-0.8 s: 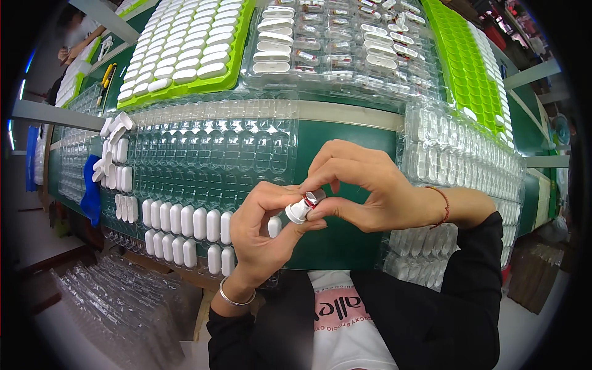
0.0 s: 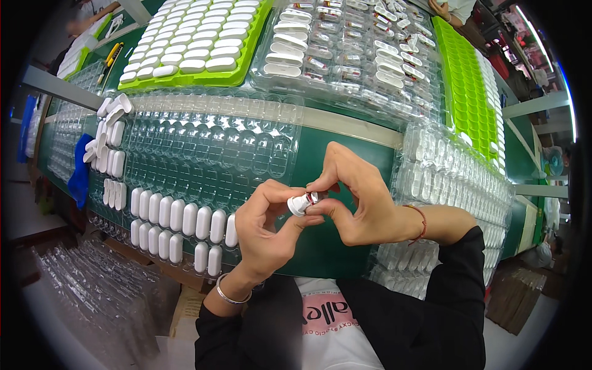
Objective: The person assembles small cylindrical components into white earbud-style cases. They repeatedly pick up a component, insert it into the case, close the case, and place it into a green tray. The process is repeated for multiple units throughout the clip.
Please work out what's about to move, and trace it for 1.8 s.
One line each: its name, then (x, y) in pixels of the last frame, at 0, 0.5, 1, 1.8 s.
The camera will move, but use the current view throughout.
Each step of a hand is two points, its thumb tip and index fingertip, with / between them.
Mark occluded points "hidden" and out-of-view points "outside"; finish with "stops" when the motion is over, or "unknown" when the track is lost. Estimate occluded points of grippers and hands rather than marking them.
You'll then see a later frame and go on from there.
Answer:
white case shell with red circuit board: (300, 203) (291, 196) (281, 198) (293, 205)
small silver battery component: (314, 197) (308, 178) (303, 185) (311, 187)
left hand: (315, 215)/(303, 196) (310, 210)/(289, 184) (302, 213)/(277, 188) (310, 220)/(286, 192)
right hand: (318, 204)/(320, 193) (318, 195)/(329, 160) (314, 201)/(318, 177) (325, 186)/(317, 176)

